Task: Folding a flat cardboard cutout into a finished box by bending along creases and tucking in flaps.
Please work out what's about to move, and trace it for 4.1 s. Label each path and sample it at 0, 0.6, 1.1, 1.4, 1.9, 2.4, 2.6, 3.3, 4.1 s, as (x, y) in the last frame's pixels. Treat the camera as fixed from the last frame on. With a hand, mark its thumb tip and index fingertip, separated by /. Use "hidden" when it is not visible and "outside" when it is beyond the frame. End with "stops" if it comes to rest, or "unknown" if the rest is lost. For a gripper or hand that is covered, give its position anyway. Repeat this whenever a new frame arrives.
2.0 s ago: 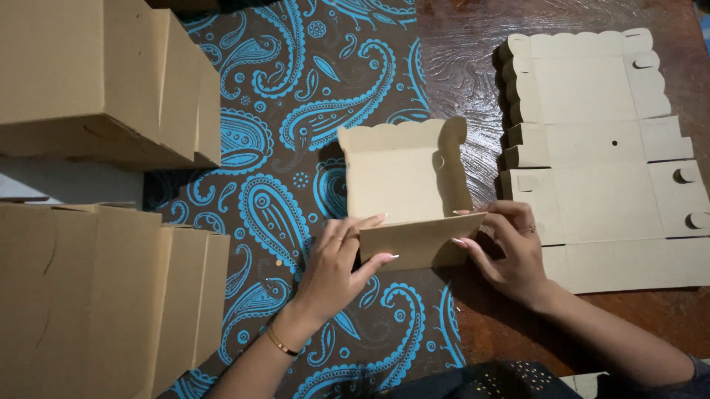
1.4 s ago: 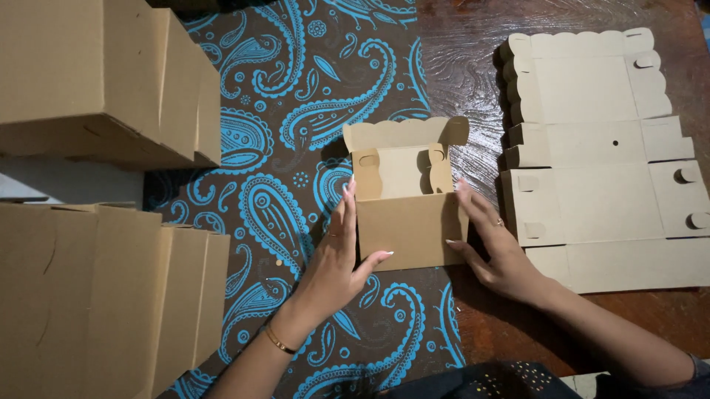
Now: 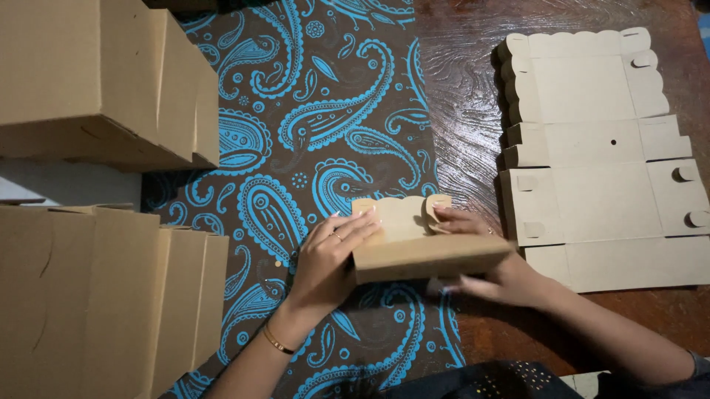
brown cardboard box cutout with scalloped lid: (416, 238) (403, 200) (403, 202) (408, 215) (428, 241) (416, 192) (418, 184) (398, 190) (403, 210)
left hand: (371, 254)/(379, 224) (377, 240)/(349, 185) (380, 257)/(366, 195) (357, 241)/(370, 211) (391, 272)/(377, 240) (378, 205)/(375, 191) (412, 125)/(406, 128) (383, 98)/(397, 86) (423, 103)/(410, 102)
right hand: (453, 290)/(445, 233) (452, 244)/(469, 188) (452, 249)/(444, 204) (456, 246)/(448, 220) (519, 260)/(493, 251) (476, 119)/(478, 144) (451, 81)/(448, 99) (403, 129)/(426, 71) (438, 158)/(432, 98)

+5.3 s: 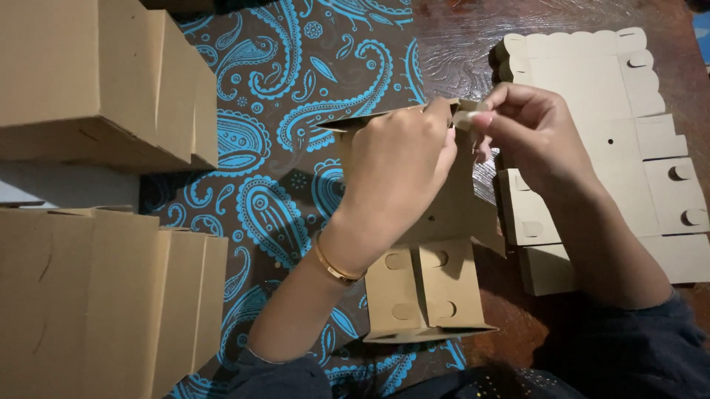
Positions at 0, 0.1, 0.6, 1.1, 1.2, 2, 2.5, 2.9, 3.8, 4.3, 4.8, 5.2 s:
brown cardboard box cutout with scalloped lid: (435, 219) (435, 219) (437, 224) (441, 231) (441, 231) (429, 222) (437, 216) (450, 205) (487, 201) (495, 186) (502, 193) (490, 193)
left hand: (447, 132)/(435, 131) (449, 134)/(436, 133) (440, 134)/(433, 127) (455, 138)/(446, 140) (436, 142)/(444, 136) (437, 129)/(410, 56) (414, 130)/(381, 111) (379, 124)/(399, 98) (473, 161)/(457, 83) (463, 98)/(447, 91) (502, 92)/(470, 121) (503, 99)/(467, 123)
right hand: (472, 115)/(480, 124) (471, 121)/(482, 126) (466, 123)/(477, 128) (462, 121)/(475, 126) (464, 122)/(476, 126) (481, 127)/(458, 108) (500, 103)/(471, 97) (519, 88)/(507, 68) (484, 91)/(506, 88) (541, 63)/(551, 73) (505, 99)/(513, 76) (503, 106)/(513, 84)

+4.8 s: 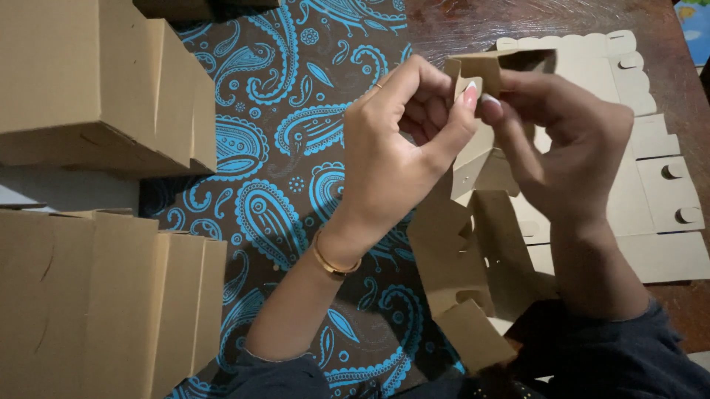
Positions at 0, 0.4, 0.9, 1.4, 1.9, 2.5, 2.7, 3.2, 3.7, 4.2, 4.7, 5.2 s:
brown cardboard box cutout with scalloped lid: (483, 188) (471, 188) (476, 183) (465, 188) (405, 139) (408, 166) (428, 150) (420, 145) (428, 116) (420, 99) (428, 94) (489, 97)
left hand: (476, 92)/(448, 120) (478, 99)/(445, 121) (488, 96)/(469, 104) (473, 87)/(467, 42) (274, 20)/(297, 28) (439, 91)/(382, 105) (489, 141)/(410, 143) (416, 71)/(383, 104) (420, 74)/(390, 100) (464, 103)/(402, 51) (414, 76)/(405, 27) (477, 121)/(490, 89)
right hand: (485, 99)/(491, 78) (483, 106)/(492, 85) (489, 102)/(507, 76) (483, 137)/(469, 88) (457, 201)/(474, 90) (458, 154)/(464, 131) (470, 154)/(447, 124) (414, 200)/(465, 64) (397, 179)/(452, 74) (424, 168)/(450, 91) (509, 106)/(533, 107) (543, 105)/(570, 135)

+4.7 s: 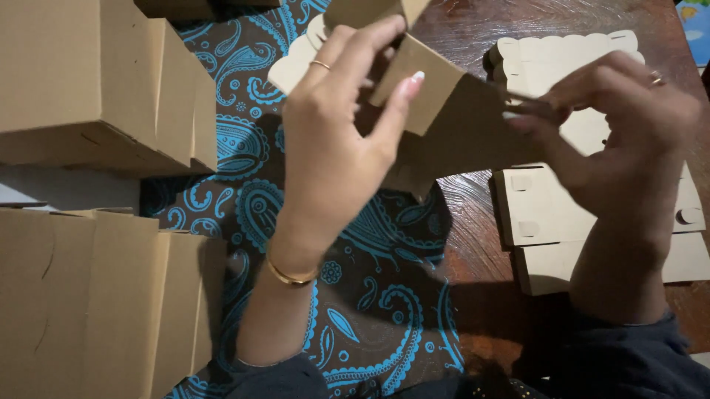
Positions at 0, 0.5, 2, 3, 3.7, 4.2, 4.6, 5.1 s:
brown cardboard box cutout with scalloped lid: (427, 94) (488, 97) (466, 111) (514, 106) (486, 123) (503, 128) (517, 138) (510, 122)
left hand: (414, 77)/(405, 28) (476, 122)/(489, 90) (470, 128)/(521, 75) (450, 87)/(402, 27) (458, 110)/(412, 89) (504, 185)/(509, 69) (493, 217)/(543, 93) (489, 151)/(471, 132)
right hand: (509, 107)/(533, 107) (542, 106)/(570, 136) (555, 101)/(542, 113) (607, 49)/(630, 55) (588, 35)/(630, 11) (534, 85)/(540, 97) (556, 71)/(564, 91) (554, 78)/(565, 89)

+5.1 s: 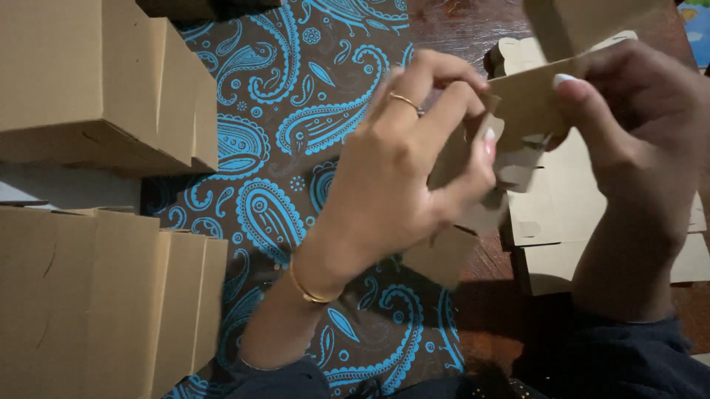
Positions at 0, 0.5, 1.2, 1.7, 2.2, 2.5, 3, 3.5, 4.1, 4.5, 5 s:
brown cardboard box cutout with scalloped lid: (513, 122) (488, 111) (494, 100) (511, 123) (495, 155) (474, 161) (458, 150) (429, 145) (423, 183) (445, 184) (440, 172)
left hand: (492, 151)/(474, 132) (472, 111)/(449, 128) (503, 109)/(470, 102) (500, 109)/(478, 64) (490, 176)/(490, 65) (494, 182)/(470, 49) (441, 93)/(352, 72) (372, 48)/(361, 56) (421, 91)/(416, 76) (444, 106)/(454, 76) (464, 125)/(482, 86)
right hand: (556, 78)/(568, 89) (489, 131)/(499, 104) (496, 138)/(502, 93) (503, 164)/(514, 119) (556, 77)/(577, 101) (489, 133)/(470, 132) (575, 74)/(552, 71) (543, 77)/(529, 83) (462, 139)/(479, 130) (489, 105)/(517, 138) (500, 98)/(535, 137)

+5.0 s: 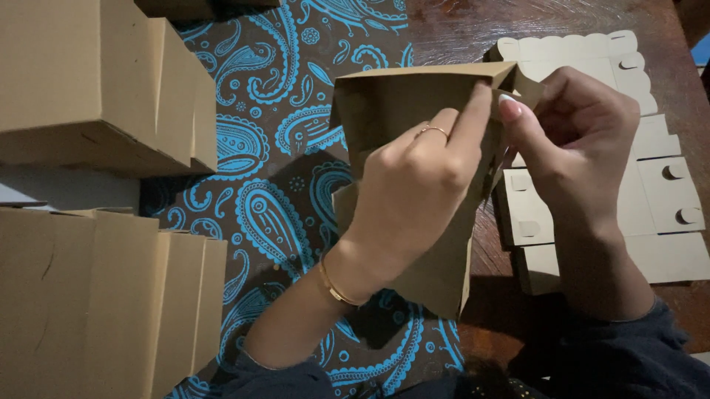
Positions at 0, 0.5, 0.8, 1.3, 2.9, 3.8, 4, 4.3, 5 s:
brown cardboard box cutout with scalloped lid: (438, 172) (422, 150) (421, 139) (504, 138) (521, 122) (488, 144) (476, 144) (471, 144) (448, 133)
left hand: (462, 124)/(480, 86) (454, 120)/(482, 70) (475, 142)/(505, 91) (431, 70)/outside (526, 161)/(527, 130) (533, 128)/(499, 114) (528, 125)/(491, 109) (508, 133)/(505, 49) (294, 13)/(302, 29)
right hand: (498, 98)/(533, 136) (519, 106)/(546, 43) (502, 120)/(514, 42) (683, 21)/outside (611, 76)/(637, 56) (533, 113)/(541, 80) (523, 119)/(529, 90) (499, 142)/(519, 101) (545, 113)/(549, 40)

